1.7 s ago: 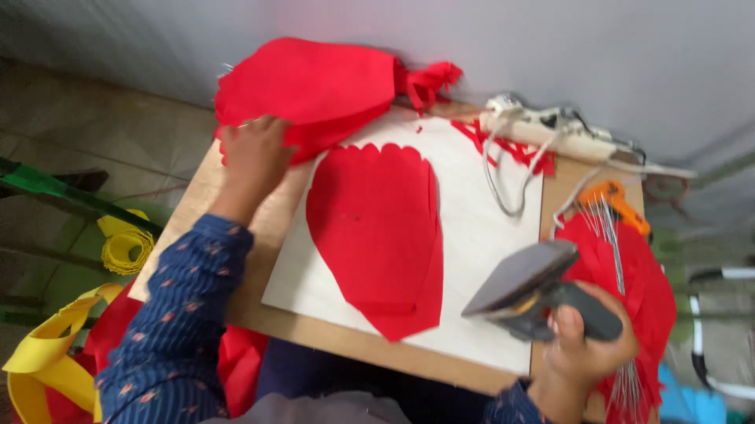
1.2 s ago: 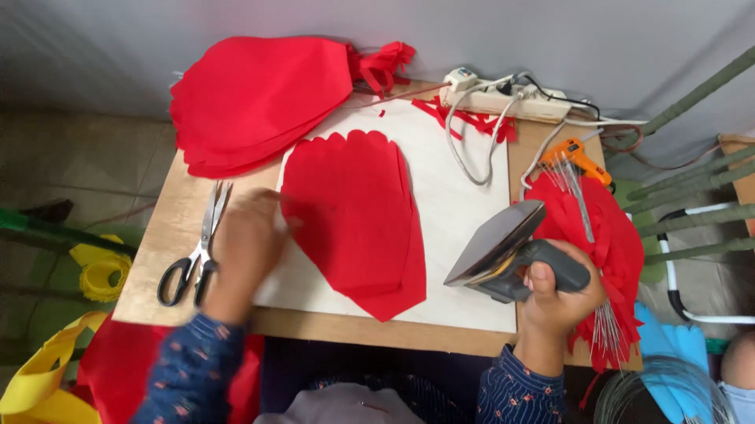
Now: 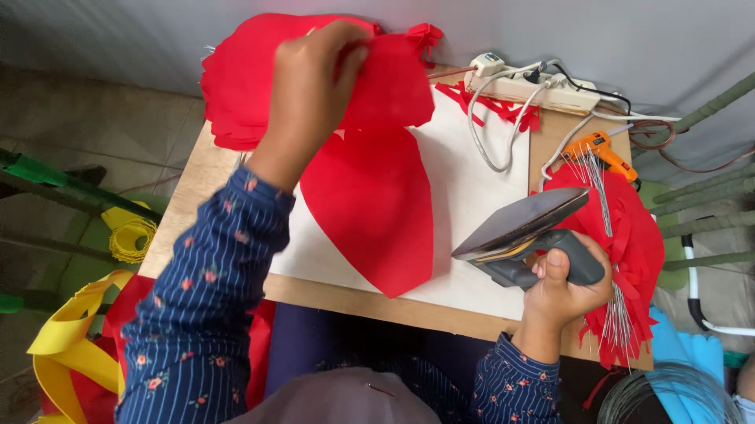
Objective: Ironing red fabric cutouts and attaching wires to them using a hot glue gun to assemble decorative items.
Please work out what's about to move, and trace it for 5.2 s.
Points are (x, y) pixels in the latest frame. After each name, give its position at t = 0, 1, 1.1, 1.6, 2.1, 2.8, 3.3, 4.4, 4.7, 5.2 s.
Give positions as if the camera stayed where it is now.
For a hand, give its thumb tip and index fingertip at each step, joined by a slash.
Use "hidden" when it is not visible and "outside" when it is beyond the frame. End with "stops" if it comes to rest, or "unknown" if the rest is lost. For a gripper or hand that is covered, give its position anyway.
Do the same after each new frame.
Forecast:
grey clothes iron: (525, 239) (527, 238) (526, 238) (522, 238) (526, 238) (526, 240) (526, 240) (528, 239) (527, 238) (474, 208)
red scalloped fabric cutout: (380, 85) (340, 88) (341, 81) (358, 173) (350, 172) (364, 192) (339, 131) (360, 212) (361, 210) (362, 217)
red scalloped fabric cutout: (375, 206) (375, 206) (375, 206) (375, 206) (375, 206) (375, 206) (375, 206) (375, 206) (425, 265) (416, 270)
left hand: (355, 50)/(363, 40) (372, 40)/(397, 29) (368, 50)/(395, 38) (394, 230)/(405, 220) (387, 202)/(392, 205) (401, 246)/(404, 249) (321, 115)/(320, 114) (416, 266)/(417, 259) (425, 292)/(423, 280) (358, 254)/(330, 205)
right hand: (557, 247)/(567, 238) (556, 246)/(572, 234) (556, 245)/(571, 233) (557, 245)/(574, 235) (557, 246)/(573, 235) (559, 248)/(573, 238) (557, 248)/(567, 240) (560, 248)/(573, 237) (559, 246)/(570, 238) (476, 202)/(505, 183)

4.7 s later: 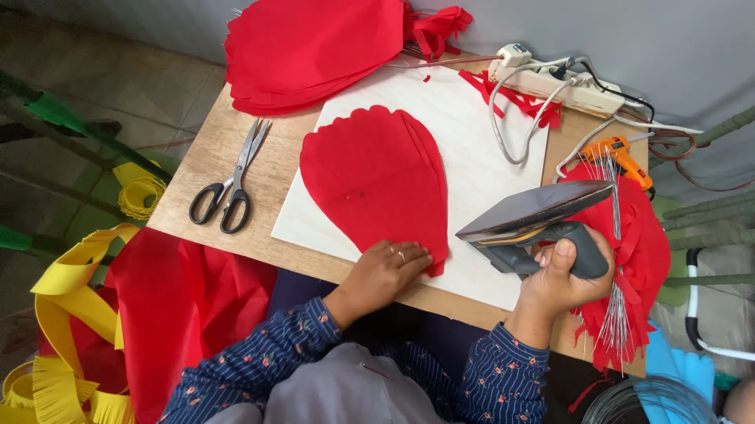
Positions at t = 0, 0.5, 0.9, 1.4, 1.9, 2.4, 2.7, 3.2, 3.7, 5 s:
grey clothes iron: (538, 228) (489, 190) (428, 212) (480, 192) (449, 190) (470, 185) (471, 189) (477, 192) (480, 192) (429, 179)
red scalloped fabric cutout: (375, 183) (375, 190) (362, 182) (362, 182) (362, 182) (374, 194) (372, 205) stops
red scalloped fabric cutout: (434, 241) (408, 246) hidden hidden hidden hidden hidden hidden hidden hidden
left hand: (429, 272)/(429, 261) (366, 228)/(344, 176) (373, 242)/(333, 182) (372, 248)/(329, 179) (403, 217)/(365, 165) (396, 219)/(366, 180) (387, 253)/(366, 200) (361, 217)/(369, 166) (392, 180)/(397, 156) (390, 204)/(362, 158)
right hand: (569, 238)/(581, 231) (492, 184)/(524, 167) (414, 188)/(433, 173) (468, 166)/(499, 160) (441, 165)/(465, 157) (465, 154)/(492, 153) (463, 157)/(492, 149) (469, 164)/(492, 151) (472, 167)/(498, 155) (417, 152)/(442, 143)

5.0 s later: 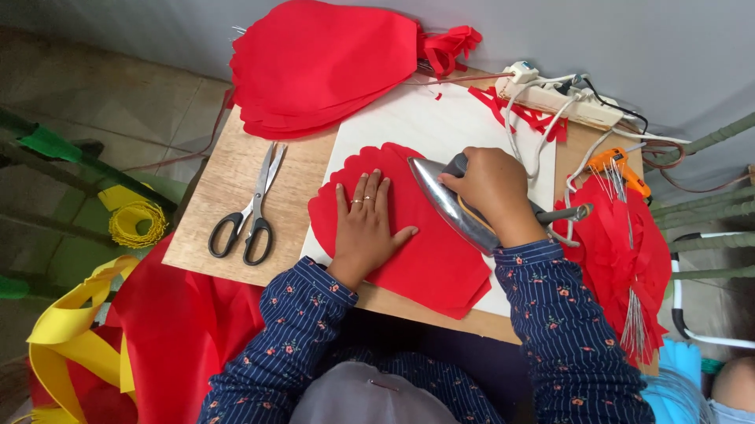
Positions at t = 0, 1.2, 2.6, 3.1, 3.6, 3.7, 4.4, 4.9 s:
grey clothes iron: (458, 203) (459, 180) (425, 175) (450, 174) (432, 186) (437, 183) (467, 218) (487, 216)
left hand: (418, 228)/(385, 181) (421, 239)/(383, 182) (420, 252)/(375, 168) (419, 252)/(375, 168) (422, 250)/(378, 170) stops
right hand: (446, 177)/(468, 166) (450, 150)/(477, 142) (413, 154)/(436, 145) (440, 145)/(465, 136) (424, 171)/(444, 159) (424, 164)/(449, 150) (457, 199)/(480, 185) (477, 188)/(502, 187)

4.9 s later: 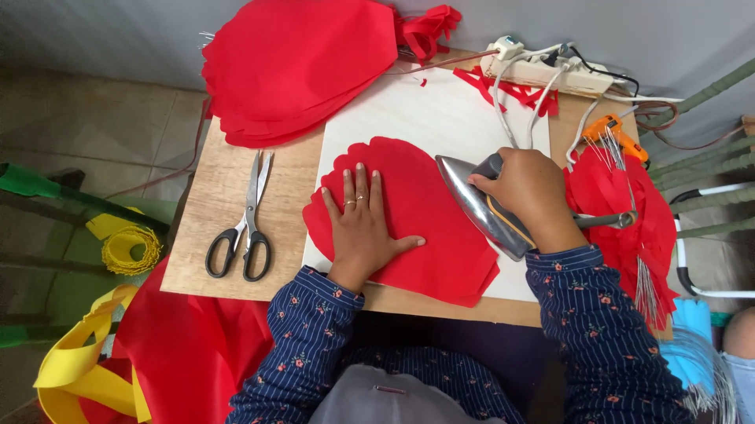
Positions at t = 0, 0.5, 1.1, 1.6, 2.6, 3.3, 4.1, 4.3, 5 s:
grey clothes iron: (488, 205) (473, 209) (516, 195) (459, 208) (462, 241) (442, 200) (416, 208) (423, 220) (423, 211)
red scalloped fabric cutout: (403, 220) (403, 220) (420, 203) (408, 209) stops
left hand: (426, 242)/(375, 173) (428, 243)/(376, 175) (401, 195)/(353, 171) (358, 131)/(372, 132) (394, 163)/(395, 157) (388, 155)/(401, 154) stops
right hand: (476, 178)/(500, 173) (462, 188)/(486, 178) (506, 169)/(535, 159) (449, 216)/(442, 187) (461, 270)/(449, 246) (439, 207)/(435, 182) (408, 219)/(402, 196) (418, 238)/(410, 213) (421, 228)/(414, 201)

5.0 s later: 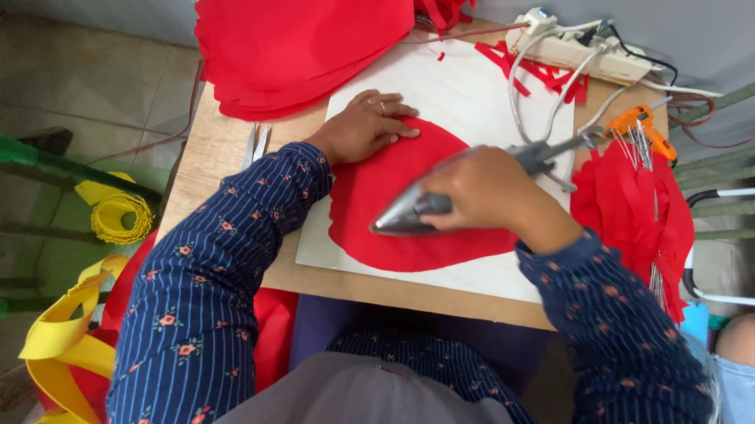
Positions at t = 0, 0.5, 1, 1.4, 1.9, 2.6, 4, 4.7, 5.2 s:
grey clothes iron: (431, 203) (436, 230) (470, 259) (435, 194) (456, 240) (566, 221) (487, 162) (521, 183) (485, 167)
left hand: (397, 139)/(414, 134) (398, 140)/(416, 134) (397, 139)/(417, 134) (397, 140)/(417, 134) (397, 141)/(416, 133) (379, 113)/(403, 103) (435, 252)/(395, 194) (423, 269)/(396, 192) (426, 269)/(392, 191)
right hand: (426, 220)/(422, 190) (427, 257)/(426, 229) (462, 293)/(458, 260) (430, 200)/(430, 178) (445, 268)/(446, 239) (572, 212)/(590, 191) (477, 131)/(502, 119) (516, 148)/(549, 146) (477, 132)/(505, 127)

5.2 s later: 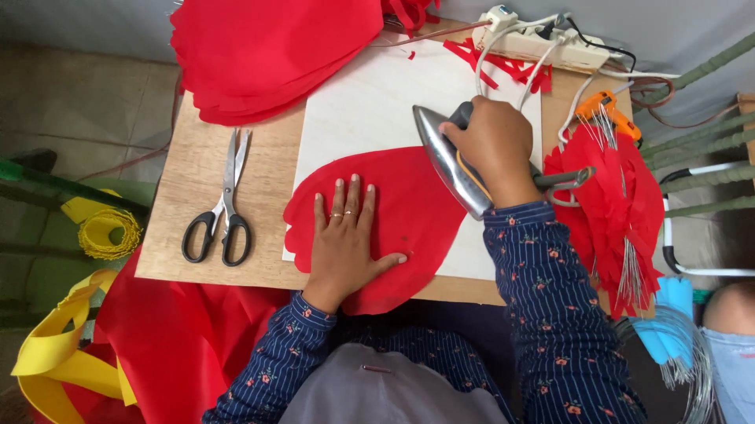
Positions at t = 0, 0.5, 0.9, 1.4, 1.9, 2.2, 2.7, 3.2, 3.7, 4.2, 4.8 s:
grey clothes iron: (458, 159) (494, 170) (547, 166) (583, 216) (594, 225) (592, 222) (590, 222) (592, 221) (585, 216) (415, 188) (415, 181)
red scalloped fabric cutout: (377, 221) (377, 221) (377, 221) (377, 221) (381, 220) (382, 216) (390, 94) (389, 152) (387, 194) (375, 205) (375, 205)
left hand: (408, 259)/(371, 187) (406, 262)/(373, 189) (385, 213)/(371, 161) (295, 221)/(288, 183) (332, 187)/(322, 174) (337, 169)/(325, 168) (375, 14)/(355, 15) (366, 204)/(372, 215) (398, 269)/(410, 252) (363, 224)/(334, 190) (368, 228)/(332, 189)
right hand: (447, 126)/(473, 119) (487, 136)/(516, 135) (554, 141)/(584, 135) (633, 233)/(627, 220) (637, 248)/(622, 233) (635, 243)/(627, 229) (634, 243)/(627, 230) (635, 244)/(626, 231) (630, 234)/(624, 221) (404, 176)/(417, 151) (400, 160)/(423, 140)

